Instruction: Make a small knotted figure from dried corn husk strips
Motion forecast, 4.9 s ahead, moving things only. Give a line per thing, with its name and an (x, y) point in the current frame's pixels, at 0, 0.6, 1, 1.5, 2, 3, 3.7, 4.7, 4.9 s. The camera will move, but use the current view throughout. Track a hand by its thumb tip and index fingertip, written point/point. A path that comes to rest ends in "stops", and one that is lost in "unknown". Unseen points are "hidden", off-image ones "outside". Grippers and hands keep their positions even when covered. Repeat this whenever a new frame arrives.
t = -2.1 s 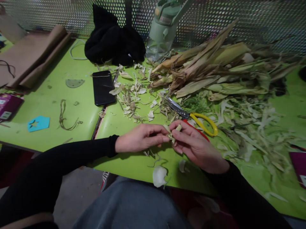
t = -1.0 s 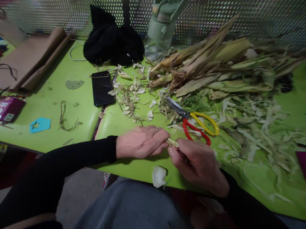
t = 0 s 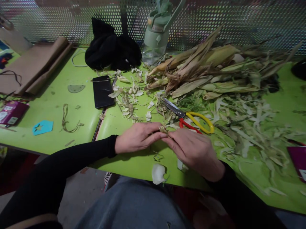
small knotted corn husk figure: (164, 129) (161, 134) (163, 134) (165, 134) (163, 139) (163, 147) (159, 135) (163, 134) (160, 138)
left hand: (167, 134)/(162, 139) (163, 141)/(166, 136) (162, 138)/(167, 134) (168, 143)/(168, 138) (164, 144)/(170, 142) (161, 145)/(165, 149) (159, 138)/(161, 127) (160, 140)/(165, 130) (158, 143)/(163, 138)
right hand: (165, 138)/(169, 143) (166, 142)/(174, 156) (166, 142)/(173, 157) (169, 141)/(175, 155) (168, 147)/(179, 164) (168, 146)/(170, 153) (165, 144)/(168, 137) (163, 140)/(163, 146) (161, 142)/(163, 151)

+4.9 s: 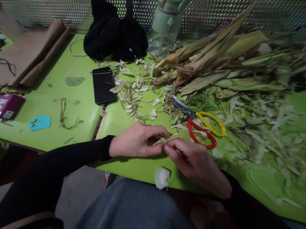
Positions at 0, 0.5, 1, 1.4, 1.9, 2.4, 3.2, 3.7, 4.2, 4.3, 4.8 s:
small knotted corn husk figure: (165, 140) (166, 142) (163, 135) (161, 127) (163, 126) (162, 131) (164, 139) (164, 139) (173, 135) (170, 132) (169, 136)
left hand: (164, 146)/(169, 140) (164, 148)/(163, 147) (165, 139)/(166, 136) (167, 133)/(165, 128) (175, 131)/(169, 127) (174, 131)/(168, 130) (166, 145)/(167, 138) (170, 148)/(168, 141) (168, 138)/(169, 134) (169, 137)/(169, 134) (170, 139)/(161, 139)
right hand: (167, 145)/(169, 154) (167, 147)/(173, 160) (170, 136)/(174, 147) (159, 138)/(167, 149) (162, 138)/(167, 149) (162, 143)/(172, 156) (167, 137)/(171, 150) (168, 145)/(174, 157) (177, 131)/(178, 142) (174, 131)/(173, 138) (172, 137)/(170, 140)

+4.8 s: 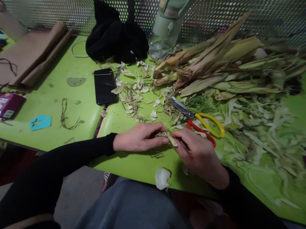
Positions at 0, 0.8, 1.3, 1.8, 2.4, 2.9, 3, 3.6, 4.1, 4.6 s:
small knotted corn husk figure: (170, 137) (169, 137) (167, 145) (166, 140) (167, 147) (163, 154) (166, 143) (169, 142) (168, 130) (167, 138)
left hand: (170, 139)/(161, 139) (170, 142)/(169, 142) (166, 151)/(172, 146) (173, 146)/(169, 143) (170, 154)/(166, 147) (172, 162)/(162, 150) (172, 151)/(163, 144) (169, 148)/(168, 143) (168, 132)/(165, 133) (170, 145)/(170, 139)
right hand: (172, 137)/(171, 141) (171, 144)/(172, 151) (168, 152)/(170, 160) (171, 139)/(167, 135) (171, 147)/(179, 157) (171, 156)/(187, 169) (172, 148)/(182, 161) (170, 149)/(175, 160) (175, 131)/(173, 126) (169, 135)/(164, 132)

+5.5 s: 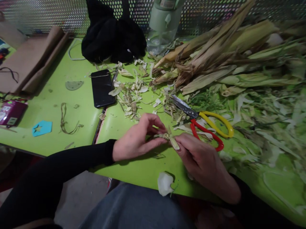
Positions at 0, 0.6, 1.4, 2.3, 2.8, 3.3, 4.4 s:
small knotted corn husk figure: (170, 138) (166, 150) (166, 146) (176, 137) (169, 149) (167, 154) (167, 133)
left hand: (168, 142)/(163, 127) (171, 158)/(174, 153) (166, 146)/(173, 141) (166, 135)/(170, 133) (171, 143)/(166, 141) (170, 144)/(167, 144) (167, 133)/(164, 132)
right hand: (174, 141)/(174, 151) (173, 158)/(180, 174) (173, 145)/(174, 153) (180, 133)/(180, 134) (169, 140)/(171, 141) (170, 144)/(171, 147) (171, 137)/(170, 132)

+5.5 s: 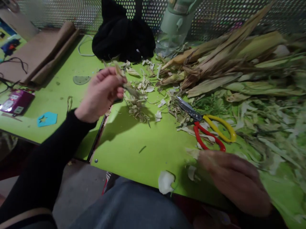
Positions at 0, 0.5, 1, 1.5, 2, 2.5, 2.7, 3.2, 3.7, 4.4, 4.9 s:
small knotted corn husk figure: (124, 83) (170, 134) (182, 126) (177, 139) (180, 144) (171, 140) (171, 144) (169, 149) (174, 161) (171, 145) (171, 147)
left hand: (140, 91)/(139, 90) (166, 138)/(173, 120) (178, 133)/(167, 131) (176, 142)/(163, 147) (174, 144)/(164, 149) (173, 148)/(166, 144) (167, 151)/(163, 149) (165, 156)/(159, 154) (170, 165)/(166, 164) (167, 152)/(162, 150) (170, 155)/(164, 151)

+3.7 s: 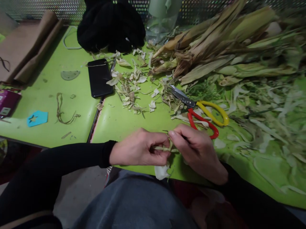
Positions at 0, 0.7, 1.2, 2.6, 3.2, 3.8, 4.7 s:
small knotted corn husk figure: (168, 149) (165, 134) (165, 136) (161, 116) (141, 111) hidden hidden
scissors with red and yellow handles: (193, 105) (193, 105) (193, 105) (193, 105) (193, 105) (194, 105) (206, 102)
left hand: (164, 153)/(161, 153) (160, 141)/(156, 139) (164, 144)/(157, 140) (163, 119)/(162, 116) (131, 113)/(141, 107) (164, 123)/(168, 120) (175, 114)/(170, 113)
right hand: (169, 130)/(177, 145) (171, 130)/(181, 146) (167, 135)/(180, 151) (223, 97)/(224, 101) (206, 101)/(208, 105) (220, 104)/(218, 107) (207, 114)/(212, 111)

